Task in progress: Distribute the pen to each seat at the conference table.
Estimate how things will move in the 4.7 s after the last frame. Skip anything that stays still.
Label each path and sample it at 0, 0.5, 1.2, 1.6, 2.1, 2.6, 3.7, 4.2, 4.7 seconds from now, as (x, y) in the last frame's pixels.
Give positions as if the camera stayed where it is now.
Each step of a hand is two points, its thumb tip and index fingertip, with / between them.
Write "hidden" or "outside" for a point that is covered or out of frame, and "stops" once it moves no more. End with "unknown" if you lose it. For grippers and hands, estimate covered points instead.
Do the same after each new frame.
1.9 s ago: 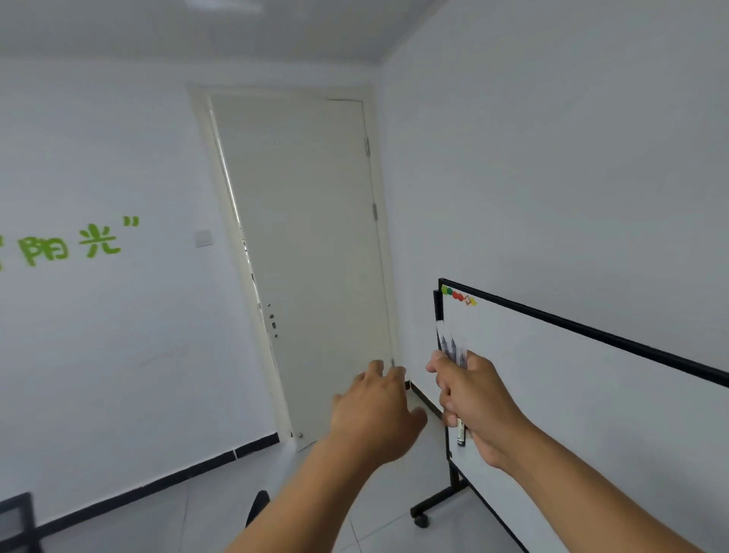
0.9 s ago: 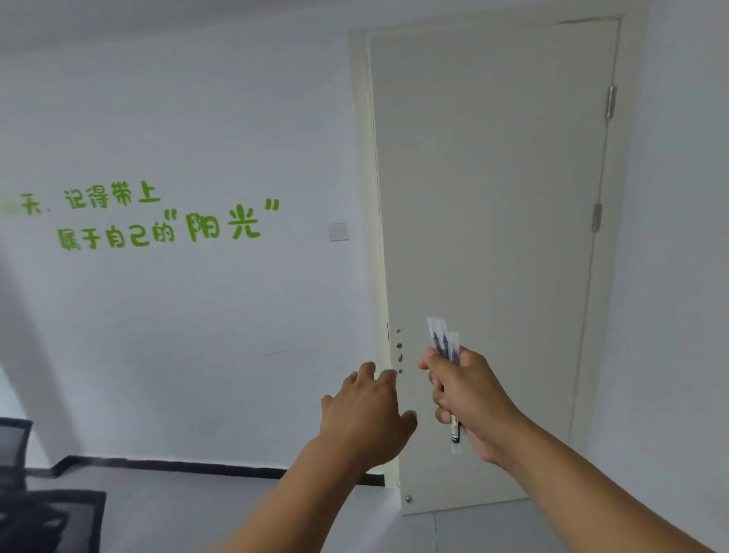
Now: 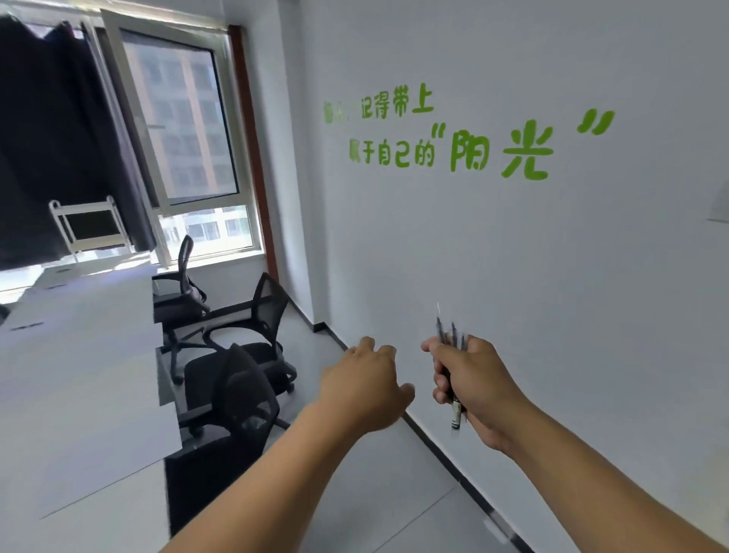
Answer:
black gel pen with clear cap: (443, 348) (334, 283) (201, 295) (129, 332) (109, 398) (125, 432) (130, 457) (131, 445) (130, 445)
black gel pen with clear cap: (454, 353) (342, 282) (211, 291) (140, 321) (115, 382) (130, 409) (137, 407) (133, 393) (134, 340)
black gel pen with clear cap: (460, 379) (348, 297) (222, 299) (155, 327) (128, 379) (141, 405) (147, 404) (143, 391) (145, 341)
left hand: (410, 382)/(389, 354) (322, 316)/(305, 310) (214, 320)/(192, 324) (138, 347)/(119, 358) (91, 399)/(104, 396) (92, 433)/(107, 427) (103, 455)/(108, 452) (101, 442)/(110, 440) (106, 357)/(116, 361)
right hand: (434, 347)/(426, 354) (328, 280)/(324, 289) (199, 293)/(200, 299) (136, 327)/(126, 333) (108, 390)/(111, 395) (117, 416)/(122, 422) (130, 413)/(131, 419) (123, 400)/(126, 405) (129, 343)/(128, 349)

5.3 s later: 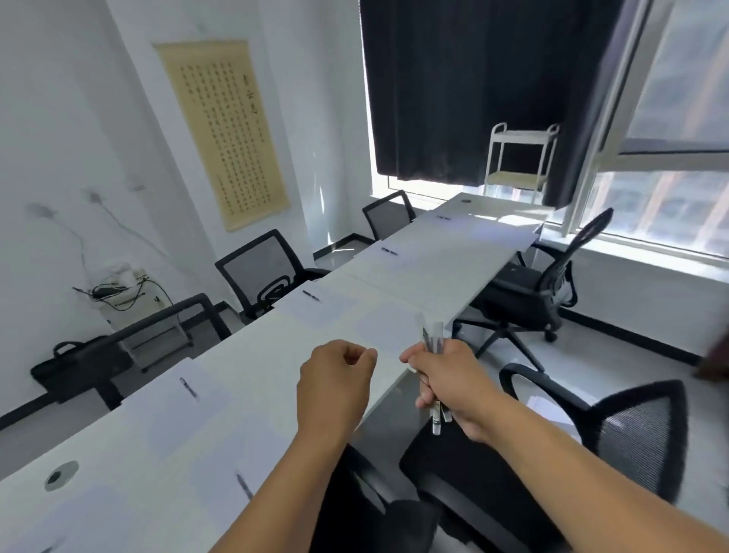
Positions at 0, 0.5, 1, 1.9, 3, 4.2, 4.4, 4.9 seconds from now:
black gel pen with clear cap: (431, 359) (607, 306) (644, 281) (506, 265) (437, 324) (408, 339) (411, 332) (409, 330)
black gel pen with clear cap: (437, 379) (635, 327) (684, 295) (527, 265) (476, 313) (470, 323) (474, 315) (514, 269)
left hand: (369, 347)/(373, 360) (555, 292)/(563, 312) (611, 263)/(601, 287) (488, 250)/(492, 264) (422, 309)/(428, 314) (397, 322)/(396, 329) (402, 319)/(400, 326) (455, 275)/(457, 275)
right hand: (415, 358)/(402, 361) (614, 313)/(585, 303) (666, 288)/(639, 280) (505, 258)/(501, 264) (458, 313)/(454, 317) (456, 324)/(453, 330) (459, 317)/(455, 321) (500, 268)/(495, 272)

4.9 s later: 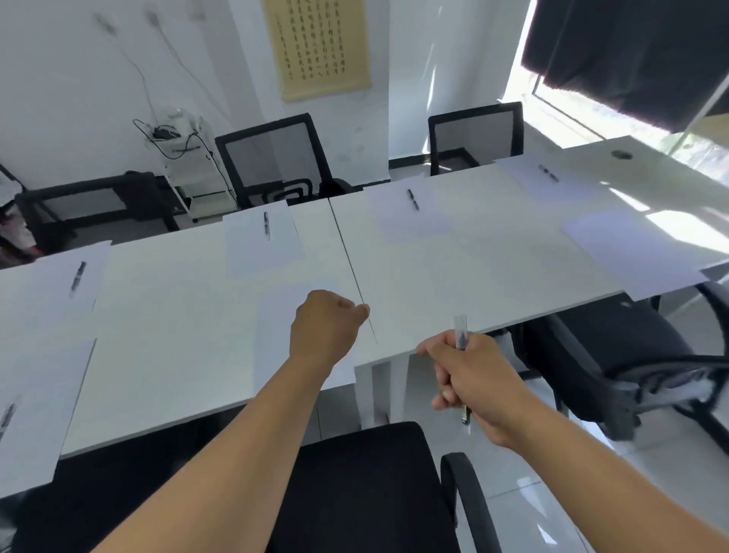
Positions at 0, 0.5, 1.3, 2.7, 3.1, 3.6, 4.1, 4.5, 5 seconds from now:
black gel pen with clear cap: (464, 372) outside outside (707, 190) (676, 218) (655, 239) (648, 248) stops
left hand: (359, 314)/(336, 323) (701, 302)/(713, 333) outside (674, 183)/(650, 195) (639, 212)/(619, 214) (622, 227)/(606, 228) (619, 233)/(604, 232) (619, 235)/(606, 234) (619, 239)/(604, 238)
right hand: (438, 352)/(419, 353) outside outside (683, 178)/(688, 190) (654, 213)/(673, 210) (637, 230)/(652, 231) (635, 234)/(639, 240) (634, 237)/(642, 238) (635, 241)/(644, 239)

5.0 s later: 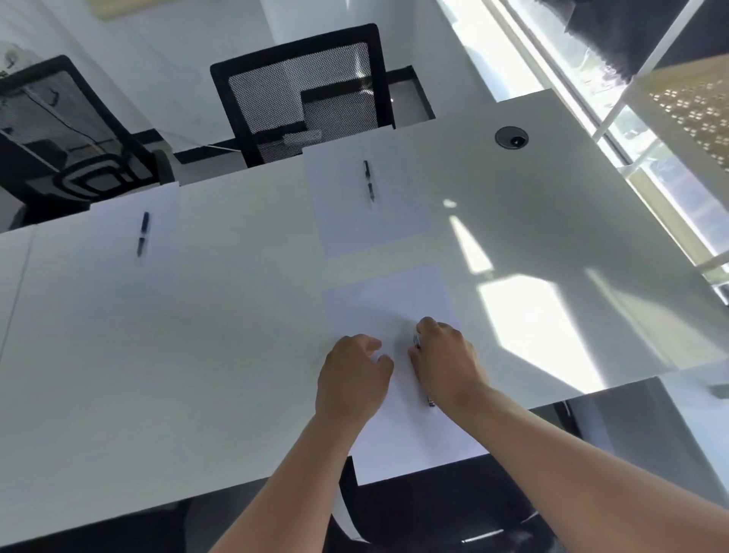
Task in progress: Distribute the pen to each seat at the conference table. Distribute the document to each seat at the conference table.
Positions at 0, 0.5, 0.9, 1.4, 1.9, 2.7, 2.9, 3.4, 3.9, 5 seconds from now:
left hand: (381, 353)/(376, 336) (363, 349)/(356, 329) (213, 332)/(194, 281) unknown
right hand: (423, 347)/(430, 352) (401, 340)/(418, 330) (303, 292)/(341, 258) unknown

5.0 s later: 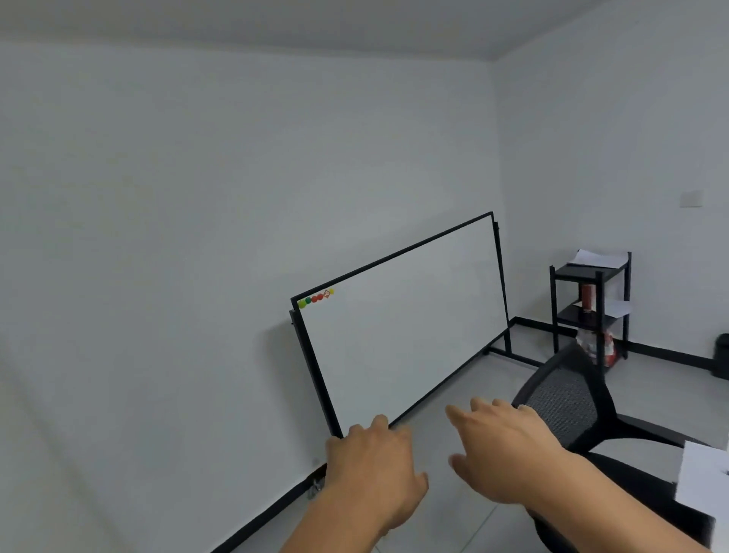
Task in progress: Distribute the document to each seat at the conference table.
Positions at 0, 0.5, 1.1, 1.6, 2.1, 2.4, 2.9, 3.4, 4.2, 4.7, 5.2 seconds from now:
left hand: (424, 472)/(401, 445) (420, 329)/(411, 321) (440, 258)/(441, 253) (484, 232)/(484, 231) (523, 226)/(524, 224) (545, 220)/(546, 218) (597, 218)/(595, 217) (610, 222)/(605, 222) (593, 245)/(585, 251) (592, 255)/(586, 261) (587, 262)/(584, 263)
right hand: (448, 451)/(457, 426) (429, 326)/(437, 319) (452, 258)/(463, 254) (498, 233)/(506, 231) (535, 225)/(543, 223) (554, 219)/(563, 217) (607, 214)/(614, 213) (619, 216)/(622, 217) (598, 243)/(596, 246) (603, 254)/(602, 256) (597, 259)/(598, 259)

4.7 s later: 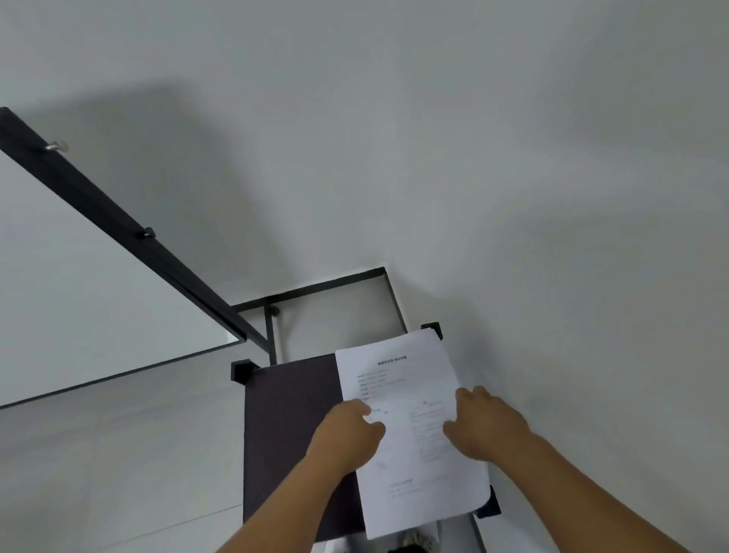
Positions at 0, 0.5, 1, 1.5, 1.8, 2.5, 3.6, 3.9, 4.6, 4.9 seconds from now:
stack of printed documents: (412, 431) (411, 430) (415, 431) (370, 419) (306, 376) outside hidden hidden hidden hidden
left hand: (376, 423)/(366, 405) (355, 418)/(350, 409) (366, 419)/(365, 407) (320, 396)/(322, 391) (246, 361)/(248, 352) outside unknown
right hand: (446, 417)/(459, 404) (437, 400)/(459, 387) (452, 408)/(452, 399) (414, 399)/(409, 390) (357, 346)/(350, 337) outside unknown

